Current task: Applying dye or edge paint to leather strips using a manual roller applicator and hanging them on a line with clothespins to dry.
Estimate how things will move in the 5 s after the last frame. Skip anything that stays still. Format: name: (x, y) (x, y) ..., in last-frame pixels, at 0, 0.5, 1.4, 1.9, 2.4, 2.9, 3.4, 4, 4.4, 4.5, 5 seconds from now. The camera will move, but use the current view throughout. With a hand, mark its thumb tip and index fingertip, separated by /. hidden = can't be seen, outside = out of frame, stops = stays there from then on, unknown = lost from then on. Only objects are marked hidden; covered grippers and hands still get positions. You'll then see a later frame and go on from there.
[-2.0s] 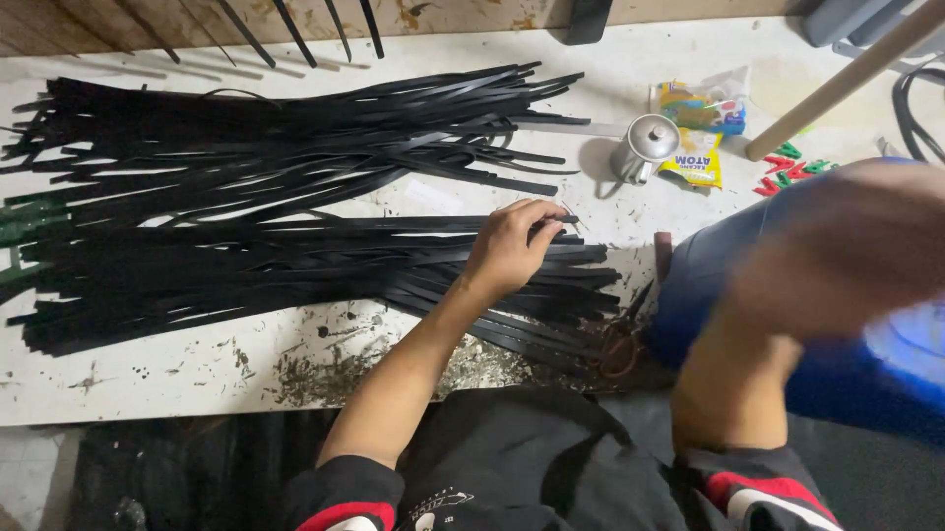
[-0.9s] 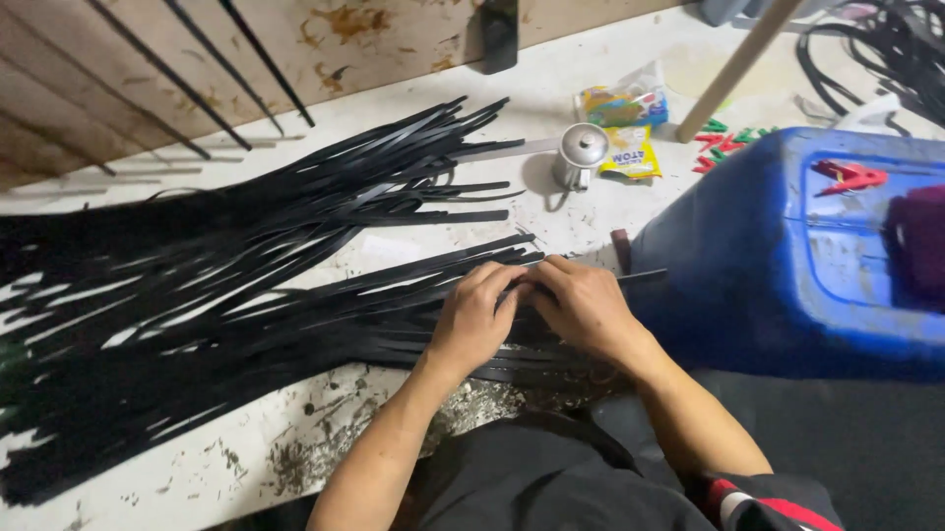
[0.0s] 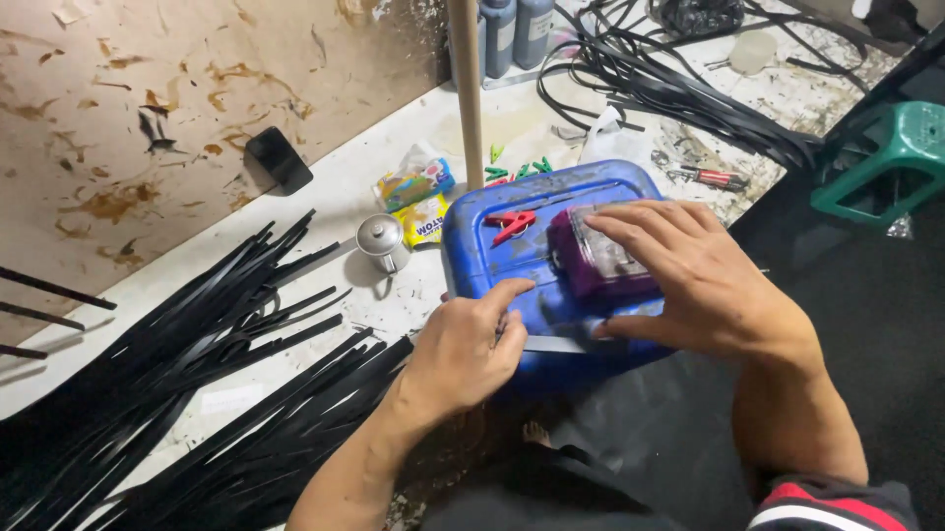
short black leather strip: (546, 344) (570, 323) (562, 327) (558, 329) (427, 358) (399, 232) stops
purple roller applicator box: (605, 258) (591, 263) (601, 257) (589, 271) (588, 271) (597, 263) (597, 269) (601, 267) (608, 262) (611, 260) (607, 252)
metal applicator cover plate: (608, 243) (609, 239) (611, 238) (589, 257) (591, 256) (592, 254) (590, 260) (587, 268) (592, 264) (595, 261) (564, 225)
small black buckle-like piece: (557, 263) (556, 261) (552, 240) (520, 253) stops
left hand: (511, 318)/(527, 283) (558, 279)/(549, 247) (565, 287)/(549, 254) (528, 292)/(523, 250) (422, 326)/(417, 332) (583, 279)/(565, 222) (585, 284)/(553, 227) (577, 249)/(552, 228) (574, 222)/(559, 223) (580, 222)/(565, 226) (535, 213)/(521, 220)
right hand: (597, 335)/(587, 223) (624, 307)/(583, 203) (624, 298)/(586, 197) (605, 312)/(561, 216) (590, 308)/(562, 223) (618, 309)/(580, 207) (625, 304)/(593, 206) (628, 307)/(593, 203) (641, 312)/(612, 168) (654, 314)/(632, 165) (664, 311)/(654, 150)

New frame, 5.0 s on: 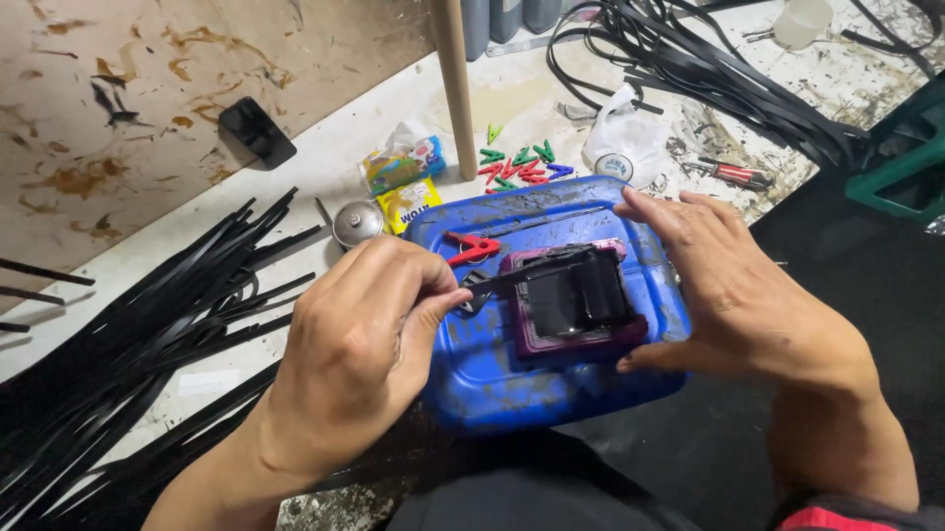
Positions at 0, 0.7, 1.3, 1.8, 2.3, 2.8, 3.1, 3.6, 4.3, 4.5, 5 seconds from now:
metal applicator cover plate: (517, 274) (482, 225) stops
grey plastic dye bottle: (666, 219) (666, 219) (666, 219) (666, 219) (666, 219) (666, 219) (666, 219) (666, 219) (652, 245) (656, 241) (783, 229)
grey screw cap: hidden hidden hidden hidden hidden hidden hidden hidden (653, 231) (656, 228) (787, 204)
left hand: (461, 287)/(440, 299) (458, 265)/(469, 258) (456, 265)/(466, 267) (460, 272)/(464, 276) (473, 286)/(465, 272) (463, 266)/(476, 261) (468, 265)/(476, 273) (512, 319)/(515, 303) (583, 357)/(575, 349) (571, 346)/(566, 333) (730, 268)/(726, 196)
right hand: (626, 376)/(629, 194) (616, 367)/(612, 204) (606, 363)/(598, 214) (601, 366)/(601, 220) (600, 364)/(609, 217) (603, 353)/(610, 217) (608, 354)/(608, 217) (653, 343)/(652, 210) (624, 260)/(683, 227) (626, 257)/(676, 227) (716, 276)/(821, 194)

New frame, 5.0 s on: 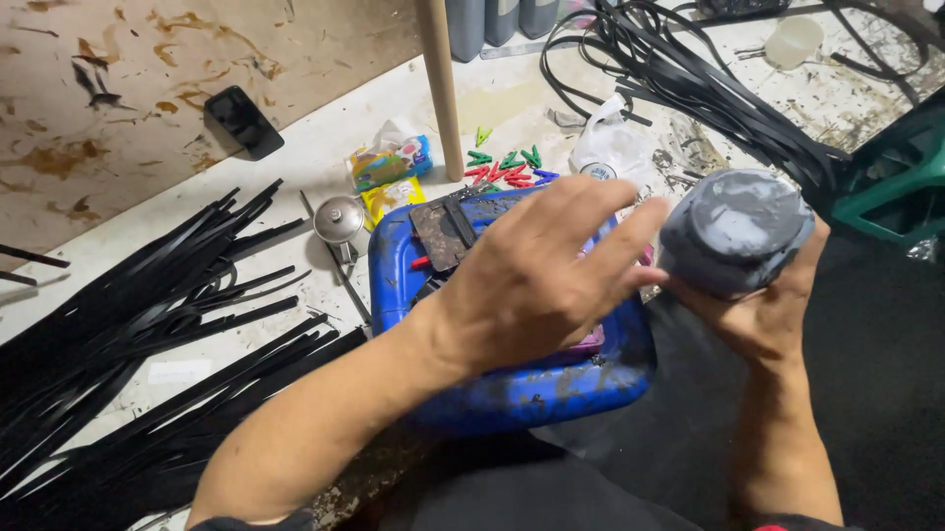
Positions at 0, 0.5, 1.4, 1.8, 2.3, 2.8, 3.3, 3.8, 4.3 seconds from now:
grey plastic dye bottle: (737, 243) (759, 295) (721, 272) (695, 278) (656, 278) (644, 275) (650, 266) (688, 260) (702, 235)
grey screw cap: (743, 218) (723, 226) (672, 245) (637, 263) (584, 263) (568, 264) (528, 261) (456, 298) (441, 291)
left hand: (665, 279)/(661, 206) (772, 362)/(776, 237) (739, 284)/(649, 226) (674, 303)/(603, 230) (628, 302)/(541, 235) (592, 335)/(553, 206) (553, 267)/(491, 260) (455, 338)/(453, 236) (435, 331)/(436, 234)
right hand: (673, 286)/(775, 210) (665, 312)/(764, 232) (664, 305)/(761, 224) (647, 311)/(723, 220) (626, 314)/(685, 222) (622, 310)/(663, 217) (629, 308)/(667, 209) (652, 303)/(653, 206) (668, 281)/(620, 213)

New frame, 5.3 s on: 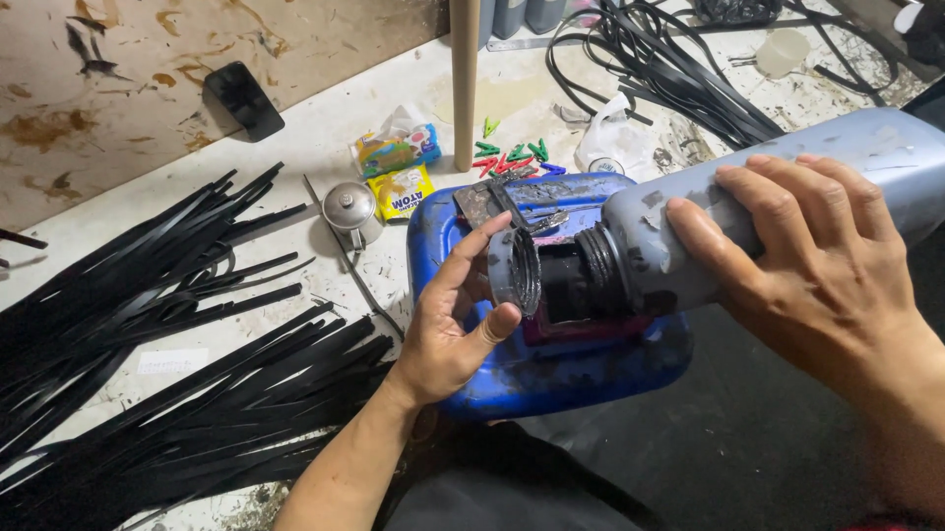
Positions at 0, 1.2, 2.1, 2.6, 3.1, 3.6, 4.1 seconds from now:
grey plastic dye bottle: (768, 214) (765, 209) (772, 212) (768, 209) (705, 238) (699, 240) (712, 237)
grey screw cap: (512, 271) (509, 275) (511, 273) (515, 273) (554, 266) (579, 279) (568, 289)
left hand: (516, 312)/(503, 219) (513, 315)/(501, 224) (519, 311)/(500, 221) (527, 308)/(503, 218) (560, 316)/(540, 213) (581, 327)/(587, 233) (566, 333)/(578, 249)
right hand: (722, 223)/(679, 206) (711, 215)/(676, 204) (720, 218)/(677, 208) (714, 236)/(686, 190) (677, 286)/(696, 181) (685, 292)/(714, 175) (693, 298)/(731, 171)

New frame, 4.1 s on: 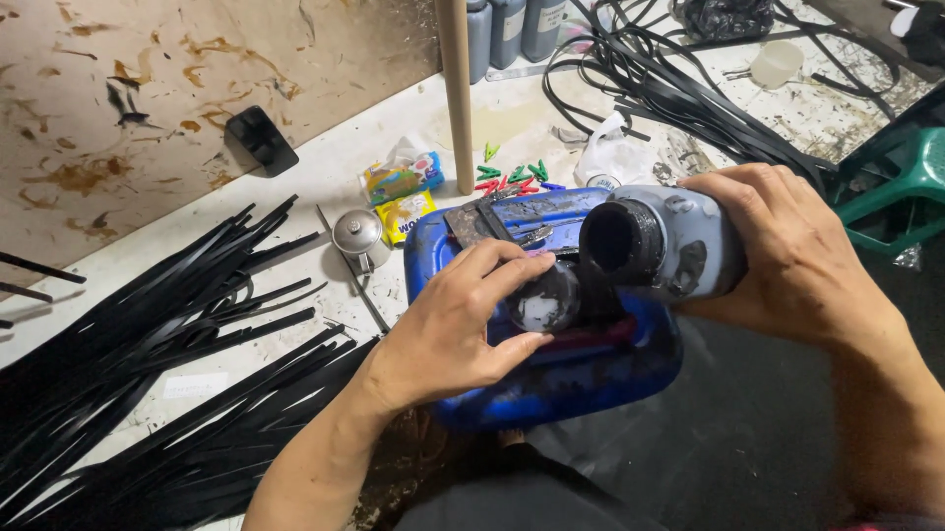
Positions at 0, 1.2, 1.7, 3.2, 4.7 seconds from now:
grey plastic dye bottle: (682, 243) (679, 247) (677, 247) (686, 264) (716, 263)
grey screw cap: (543, 298) (584, 247) (607, 236) (634, 244) (672, 246)
left hand: (544, 340)/(550, 260) (598, 280)/(573, 230) (649, 262)/(564, 233) (636, 289)/(634, 218) (667, 297)/(684, 187)
right hand: (671, 303)/(691, 181) (670, 303)/(689, 185) (653, 294)/(688, 183) (658, 314)/(690, 204) (684, 314)/(731, 201)

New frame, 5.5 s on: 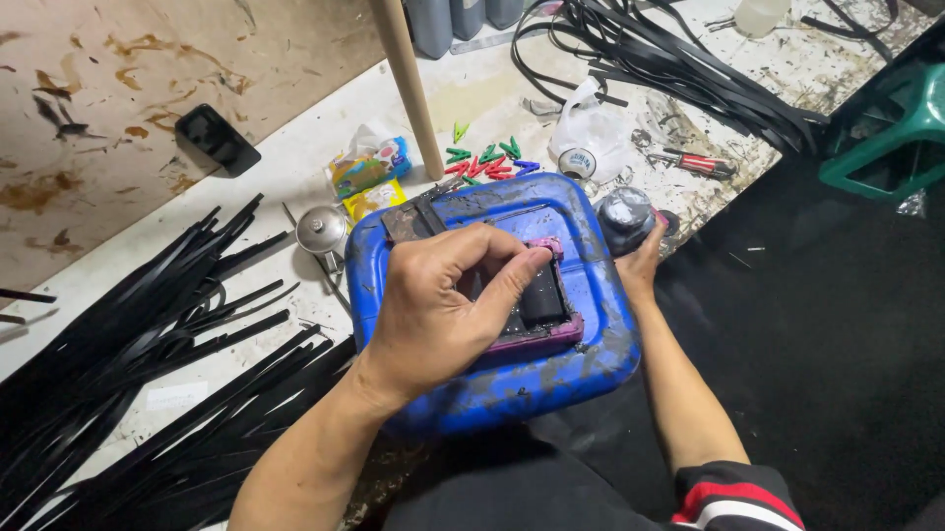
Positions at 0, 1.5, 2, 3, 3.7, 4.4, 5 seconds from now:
metal applicator cover plate: (416, 223) (426, 228) (431, 226) (504, 242) (506, 297) stops
grey plastic dye bottle: (626, 224) (592, 211) (592, 211) hidden hidden hidden hidden
left hand: (544, 256)/(525, 276) (427, 265)/(405, 206) (435, 271)/(408, 189) (460, 278)/(470, 251) (483, 378)/(467, 250) (491, 356)/(471, 251) (490, 355)/(473, 252)
right hand: (595, 237)/(643, 212) (577, 225)/(576, 185) (576, 228)/(574, 198) (571, 238)/(585, 223) (580, 348)/(549, 232) (581, 336)/(541, 238) (581, 337)/(538, 240)

